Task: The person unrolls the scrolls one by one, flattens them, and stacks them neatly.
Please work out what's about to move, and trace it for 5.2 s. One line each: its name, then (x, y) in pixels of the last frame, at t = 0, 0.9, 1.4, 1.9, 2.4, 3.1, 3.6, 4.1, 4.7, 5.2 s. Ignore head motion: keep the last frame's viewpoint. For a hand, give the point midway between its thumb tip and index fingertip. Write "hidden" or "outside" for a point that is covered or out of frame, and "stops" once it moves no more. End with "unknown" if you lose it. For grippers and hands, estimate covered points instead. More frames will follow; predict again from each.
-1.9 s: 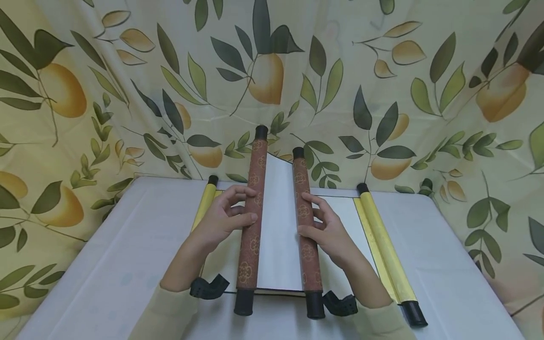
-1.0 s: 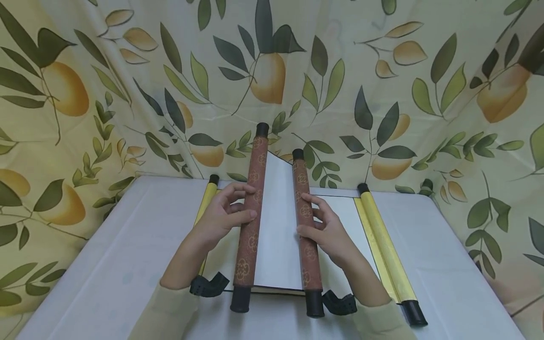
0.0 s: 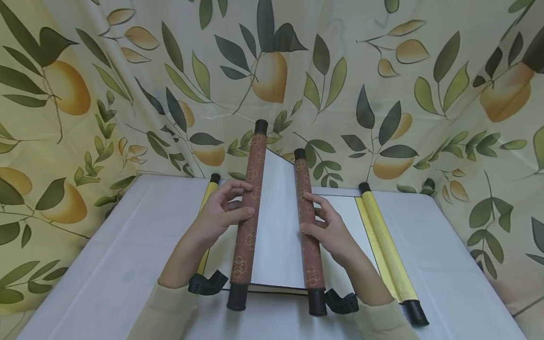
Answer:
left hand: (262, 200) (257, 198) (256, 197) (256, 197) (255, 197) (254, 197) (252, 195) (249, 192) (246, 191) (244, 189)

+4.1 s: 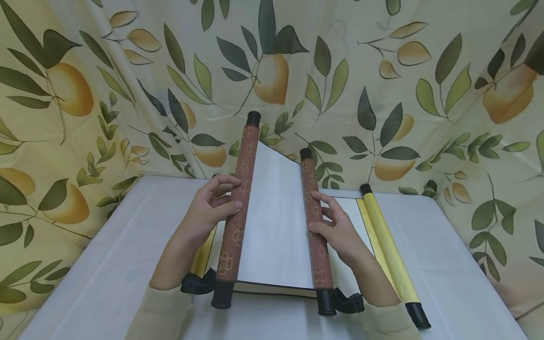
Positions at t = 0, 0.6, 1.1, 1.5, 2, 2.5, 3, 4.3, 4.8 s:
left hand: (250, 193) (247, 192) (245, 190) (243, 190) (242, 189) stops
right hand: (321, 208) (319, 208) (319, 209) (317, 209) (320, 209) (319, 210) (319, 212) (329, 216) (329, 219)

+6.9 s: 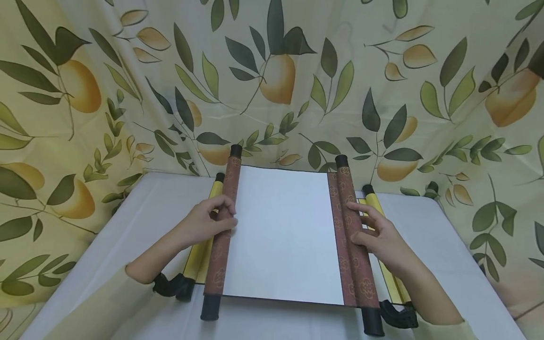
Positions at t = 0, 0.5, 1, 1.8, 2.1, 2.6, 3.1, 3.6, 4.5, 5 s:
reddish-brown patterned scroll with white paper: (288, 233) (288, 233) (287, 232) (285, 235) (286, 236) (286, 237) (284, 239) (281, 238) (277, 236) (276, 236)
left hand: (245, 218) (241, 219) (235, 218) (228, 216) (229, 218) (225, 219) (220, 223) (217, 219) (209, 213) (204, 212)
right hand: (358, 218) (361, 220) (364, 220) (368, 223) (370, 224) (372, 227) stops

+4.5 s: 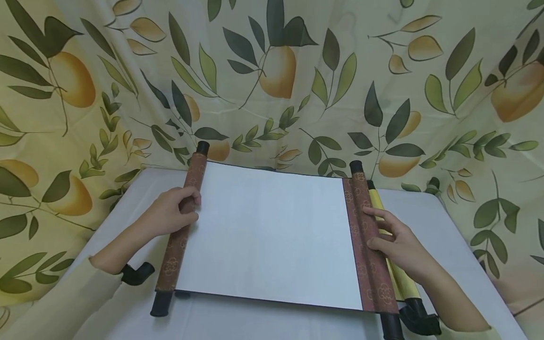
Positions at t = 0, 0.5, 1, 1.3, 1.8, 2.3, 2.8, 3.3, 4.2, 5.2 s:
reddish-brown patterned scroll with white paper: (277, 233) (276, 233) (273, 234) (273, 234) (272, 234) (270, 234) (271, 236) (270, 237) (267, 239) (269, 230)
left hand: (208, 211) (203, 210) (199, 207) (196, 206) (193, 207) (190, 205) (193, 209) (188, 207) (191, 207) (201, 201)

